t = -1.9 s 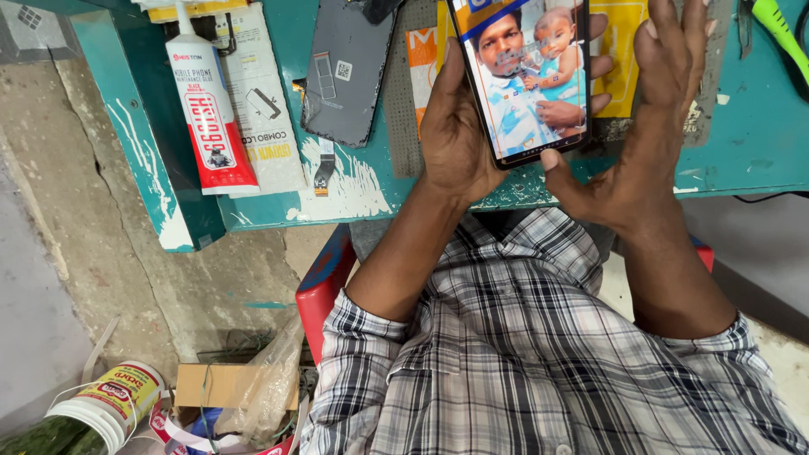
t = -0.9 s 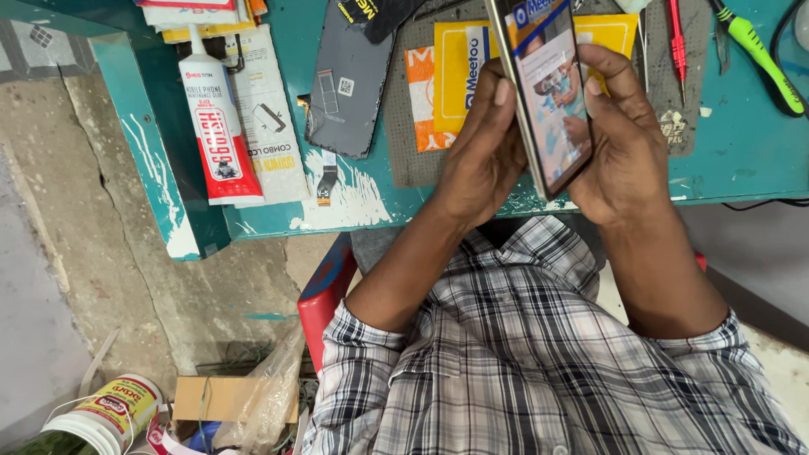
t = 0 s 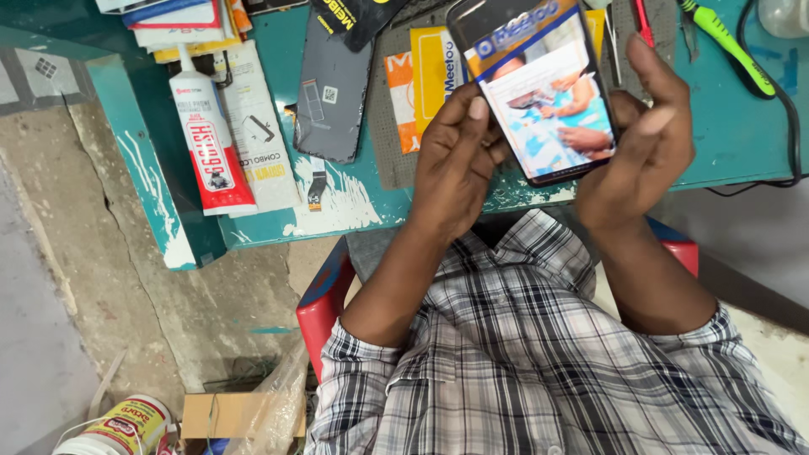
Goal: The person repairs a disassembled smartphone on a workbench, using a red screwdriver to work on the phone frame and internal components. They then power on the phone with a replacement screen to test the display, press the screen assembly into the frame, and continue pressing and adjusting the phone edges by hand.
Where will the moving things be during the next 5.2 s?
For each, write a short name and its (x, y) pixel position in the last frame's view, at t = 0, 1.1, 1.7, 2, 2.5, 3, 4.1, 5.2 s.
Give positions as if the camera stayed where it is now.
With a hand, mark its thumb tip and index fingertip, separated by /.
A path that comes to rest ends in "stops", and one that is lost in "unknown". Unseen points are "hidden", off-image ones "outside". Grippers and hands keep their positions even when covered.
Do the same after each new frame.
smartphone with open back: (533, 86) (519, 95) (516, 71) (520, 74) (501, 81) (489, 87) (493, 85) (480, 90)
orange and white packet: (401, 101) (401, 101) (401, 101) (401, 101) (463, 135) (389, 63) (398, 106) (495, 136)
SIM card tray: (312, 101) (312, 101) (312, 101) (312, 101) (312, 101) (312, 101) (302, 72) hidden
left hand: (476, 105)/(499, 86) (465, 112)/(491, 85) (444, 150)/(389, 96) (453, 148)/(394, 84) (448, 148)/(417, 26) (444, 156)/(413, 38) (315, 83)/(297, 83) (464, 150)/(464, 17)
right hand: (662, 112)/(624, 58) (580, 123)/(589, 66) (552, 104)/(543, 88) (549, 138)/(613, 56) (552, 131)/(594, 41) (565, 126)/(616, 51) (615, 106)/(639, 83) (534, 149)/(591, 83)

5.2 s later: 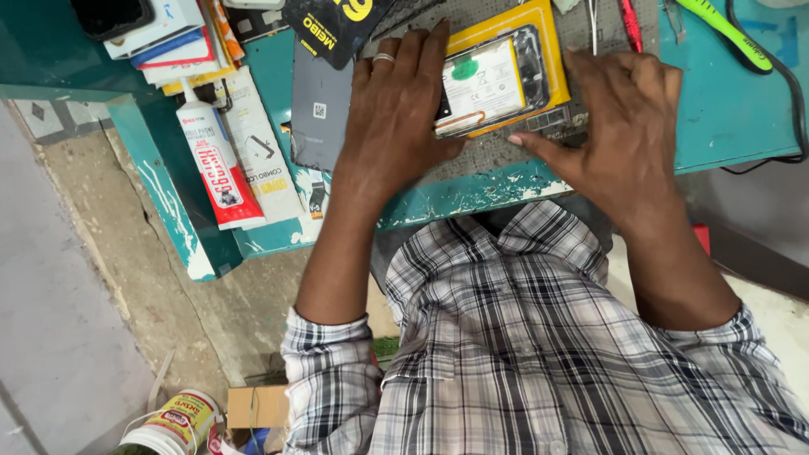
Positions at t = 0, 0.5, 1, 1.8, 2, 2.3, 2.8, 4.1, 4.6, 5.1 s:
smartphone with open back: (468, 86) (431, 102) (449, 130) (446, 104) (446, 104) (450, 94) (454, 93) (450, 120) stops
yellow padded packet: (478, 73) (446, 94) (455, 124) (456, 106) (459, 107) (454, 98) (460, 101) (454, 121) stops
orange and white packet: (487, 129) (431, 115) (366, 99) (381, 101) (375, 95) (369, 97) (352, 121) stops
SIM card tray: hidden (563, 104) (580, 94) (612, 76) (612, 76) (612, 76) (612, 76) (612, 76) hidden hidden
small dark bottle: hidden hidden hidden hidden hidden hidden hidden hidden (596, 94) (577, 93)
left hand: (456, 146)/(439, 20) (414, 158)/(432, 42) (438, 117)/(481, 74) (414, 158)/(388, 95) (431, 177)/(396, 102) (454, 201)/(413, 102) (417, 180)/(359, 23) (509, 217)/(498, 128) (506, 205)/(495, 131) (507, 202)/(497, 133)
right hand: (522, 140)/(570, 70) (566, 130)/(566, 112) (576, 120)/(594, 89) (494, 200)/(505, 109) (485, 212)/(491, 106) (489, 196)/(490, 96) (504, 206)/(499, 95) unknown

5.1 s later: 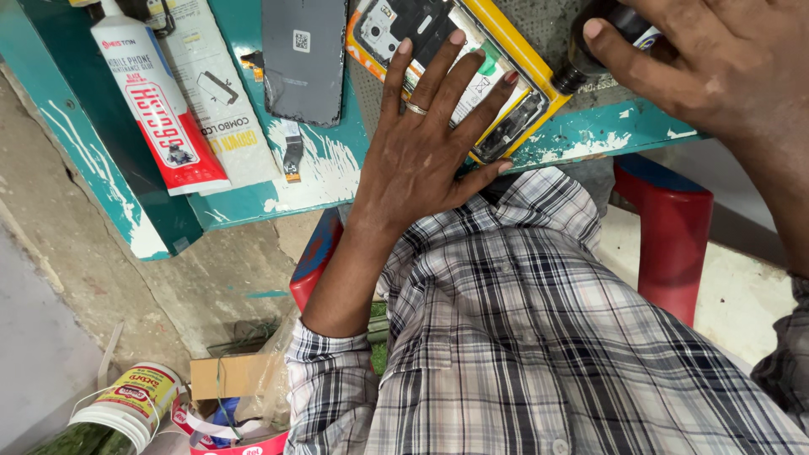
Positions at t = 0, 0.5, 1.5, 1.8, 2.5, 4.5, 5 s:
small dark bottle: (609, 35) (597, 24) (530, 2) outside outside hidden hidden
left hand: (517, 163)/(513, 81) (518, 163)/(515, 82) (515, 163)/(514, 83) (514, 162)/(514, 81) (509, 165)/(510, 81) (502, 164)/(492, 69) (504, 166)/(494, 77)
right hand: (625, 56)/(603, 33) (615, 32)/(593, 16) outside outside (561, 6)/outside unknown

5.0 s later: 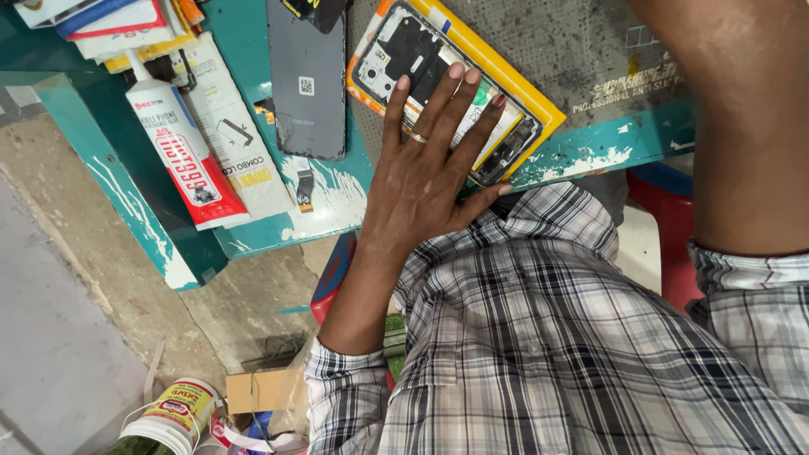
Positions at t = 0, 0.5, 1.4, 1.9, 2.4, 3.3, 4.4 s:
metal tweezers: hidden hidden (572, 139) (566, 132) (559, 122) (553, 120) (541, 122)
left hand: (514, 185)/(497, 101) (516, 185)/(509, 108) (515, 186)/(505, 109) (513, 183)/(506, 109) (515, 182)/(508, 111) (508, 180)/(501, 111) (504, 182)/(493, 118)

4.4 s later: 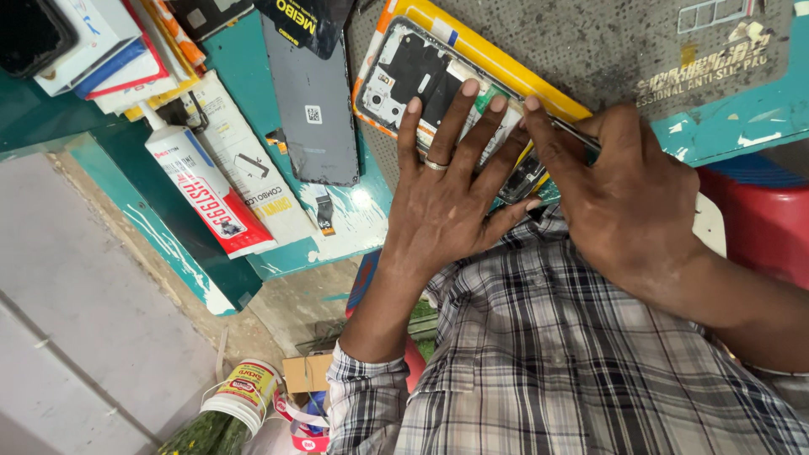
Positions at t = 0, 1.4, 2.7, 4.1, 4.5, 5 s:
metal tweezers: (576, 135) (552, 102) (575, 123) (551, 104) (544, 94) (547, 95)
right hand: (572, 166)/(534, 108) (545, 137)/(500, 66) (578, 157)/(527, 93) (554, 137)/(500, 71) (540, 123)/(496, 76) (532, 123)/(495, 75)

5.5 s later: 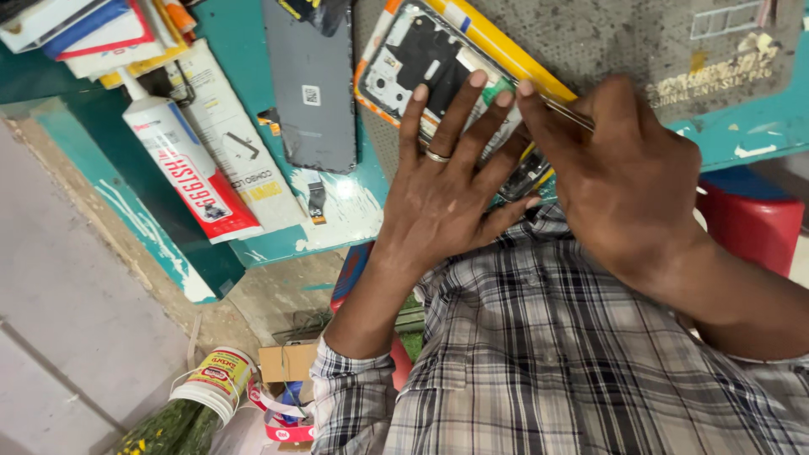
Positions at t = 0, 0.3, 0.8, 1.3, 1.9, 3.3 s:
metal tweezers: (571, 115) (583, 139) (607, 171) (610, 167) (594, 154) (580, 116)
right hand: (574, 159)/(534, 96) (577, 173)/(542, 104) (601, 208)/(572, 137) (600, 189)/(570, 133) (592, 166)/(566, 127) (575, 160)/(535, 92)

